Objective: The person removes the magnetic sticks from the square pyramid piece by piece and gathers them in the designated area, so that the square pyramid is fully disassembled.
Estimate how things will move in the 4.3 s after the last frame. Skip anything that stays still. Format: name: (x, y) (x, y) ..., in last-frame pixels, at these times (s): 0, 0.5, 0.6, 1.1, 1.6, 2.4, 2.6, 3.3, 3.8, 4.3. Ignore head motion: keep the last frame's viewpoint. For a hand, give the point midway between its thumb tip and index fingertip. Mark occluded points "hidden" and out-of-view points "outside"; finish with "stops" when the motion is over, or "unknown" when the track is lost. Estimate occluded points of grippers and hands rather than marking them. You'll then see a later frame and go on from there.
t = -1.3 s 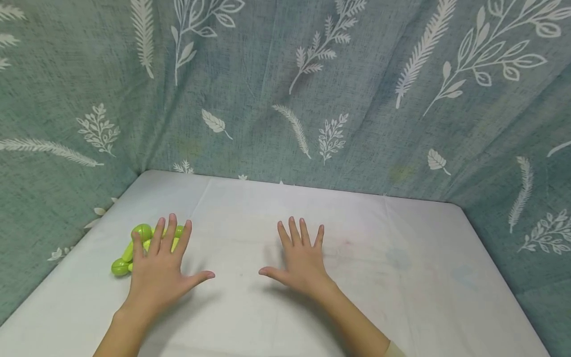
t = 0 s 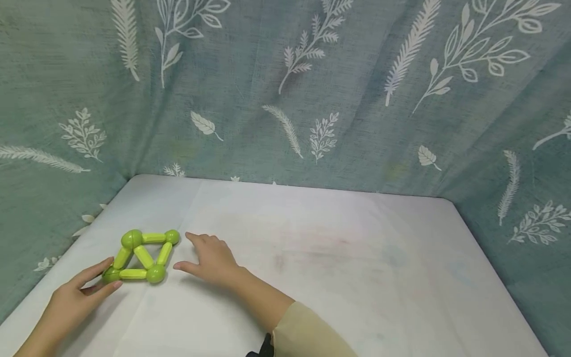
green magnetic stick-and-ball structure: (142, 257) (148, 257) (151, 256) (168, 252) (184, 255) (215, 261) (220, 261) (246, 265) (268, 268) (290, 271)
green magnetic ball: (131, 240) (140, 241) (143, 240) (160, 237) (177, 239) (209, 246) (215, 246) (243, 250) (267, 252) (291, 256)
red magnetic stick: hidden hidden hidden hidden hidden hidden (206, 243) (233, 246) (256, 249) (279, 252)
lime green magnetic stick: (121, 258) (130, 259) (134, 260) (151, 255) (167, 258) (199, 264) (205, 263) (233, 267) (256, 269) (279, 272)
lime green magnetic stick: (144, 257) (154, 255) (158, 254) (175, 251) (191, 254) (222, 262) (228, 262) (255, 267) (278, 270) (301, 274)
left hand: (107, 267) (116, 272) (119, 275) (138, 271) (154, 273) (184, 278) (188, 279) (215, 282) (238, 283) (261, 287)
right hand: (171, 250) (161, 262) (162, 264) (177, 263) (194, 267) (222, 277) (228, 277) (253, 283) (276, 286) (299, 290)

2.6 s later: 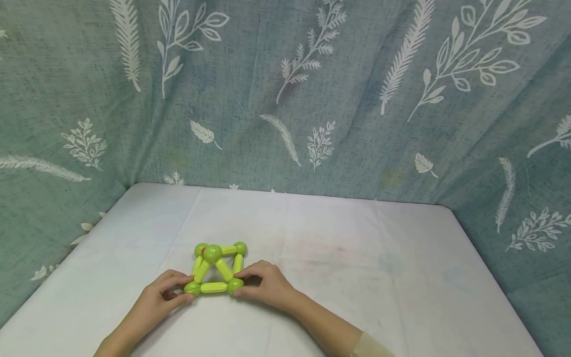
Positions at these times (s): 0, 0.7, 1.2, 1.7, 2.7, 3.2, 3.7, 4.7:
green magnetic stick-and-ball structure: (217, 269) (243, 273) (265, 276) (287, 279) (310, 287) (309, 289) (308, 282) (305, 274)
green magnetic ball: (212, 254) (240, 258) (264, 260) (288, 264) (312, 270) (312, 271) (315, 267) (318, 269)
red magnetic stick: (203, 251) (230, 254) (254, 257) (276, 260) (299, 265) (302, 265) (304, 259) (311, 256)
lime green magnetic stick: (202, 271) (229, 275) (253, 277) (276, 280) (299, 284) (297, 283) (295, 276) (295, 266)
lime green magnetic stick: (225, 270) (252, 275) (275, 278) (298, 282) (321, 288) (319, 294) (317, 289) (307, 287)
left hand: (185, 288) (212, 291) (235, 292) (258, 296) (298, 283) (298, 281) (292, 275) (297, 289)
right hand: (225, 285) (251, 292) (273, 295) (297, 299) (305, 275) (299, 273) (302, 267) (303, 269)

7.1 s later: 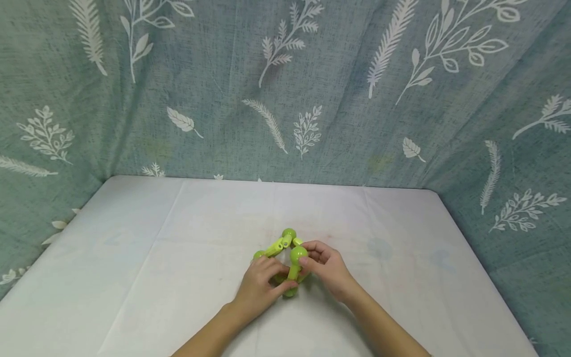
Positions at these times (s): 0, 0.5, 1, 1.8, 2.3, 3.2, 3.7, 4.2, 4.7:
green magnetic ball: (299, 256) (301, 255) (348, 217) (341, 196) stops
right hand: (288, 254) (289, 253) (336, 215) (330, 196) (328, 193) (330, 195) stops

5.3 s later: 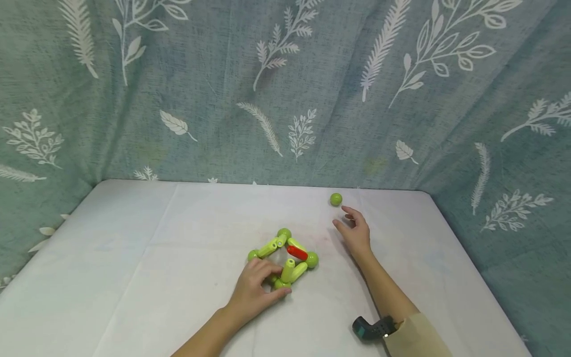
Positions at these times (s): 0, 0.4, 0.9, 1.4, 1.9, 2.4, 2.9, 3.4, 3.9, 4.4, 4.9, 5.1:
green magnetic stick-and-ball structure: (283, 261) (284, 259) (285, 255) (287, 256) (288, 256) (289, 256) (289, 256) (289, 256) (289, 256) (290, 253) (295, 258) (298, 264)
red magnetic stick: (298, 253) (297, 252) (298, 250) (302, 252) (308, 242) (325, 229) (342, 229) (339, 232) (341, 224) stops
lime green magnetic stick: (281, 240) (282, 239) (285, 236) (290, 236) (292, 237) (292, 237) (293, 238) (293, 237) (293, 237) (294, 235) (301, 239) (305, 245)
lime green magnetic stick: (268, 250) (269, 246) (269, 242) (272, 239) (274, 239) (275, 239) (275, 239) (275, 239) (275, 239) (276, 237) (283, 240) (286, 244)
left hand: (277, 282) (275, 278) (274, 274) (270, 271) (270, 270) (270, 270) (270, 270) (270, 270) (271, 270) (272, 271) (275, 275) (277, 280)
right hand: (327, 214) (308, 232) (287, 256) (288, 259) (293, 247) (312, 228) (328, 229) (327, 231) (330, 224) (320, 223) (294, 238) (293, 243)

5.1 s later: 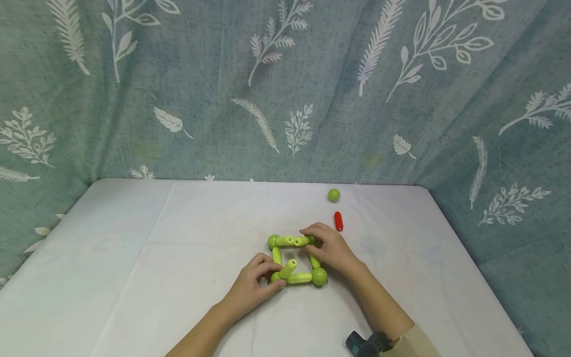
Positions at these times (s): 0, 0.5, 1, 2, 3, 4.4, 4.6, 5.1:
lime green magnetic stick: (302, 241) (311, 230) (312, 228) (331, 213) (356, 222) stops
lime green magnetic stick: (284, 241) (285, 233) (285, 232) (286, 232) (287, 232) (288, 232) (289, 231) (303, 239)
left hand: (275, 277) (267, 263) (266, 262) (265, 262) (265, 261) (260, 256) (252, 253) (262, 255)
right hand: (291, 239) (298, 234) (300, 232) (318, 219) (345, 227) (303, 237) (301, 242) (293, 243)

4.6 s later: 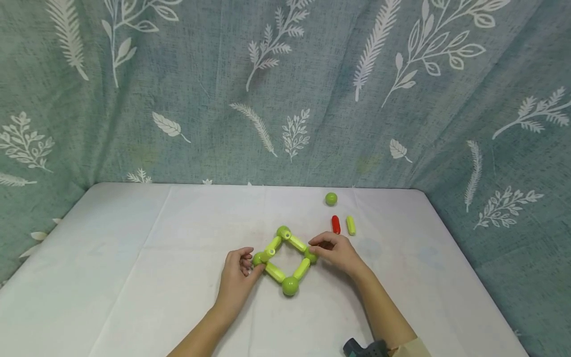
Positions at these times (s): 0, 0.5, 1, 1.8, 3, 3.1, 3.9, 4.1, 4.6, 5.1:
lime green magnetic stick: (286, 235) (300, 242) (305, 244) (314, 232) (345, 215) (353, 214) (366, 226) stops
left hand: (250, 257) (259, 259) (266, 270) (259, 261) stops
right hand: (298, 246) (291, 246) (294, 246) (299, 239) (330, 220) (337, 219) (354, 229) (354, 228) (357, 228) (357, 221)

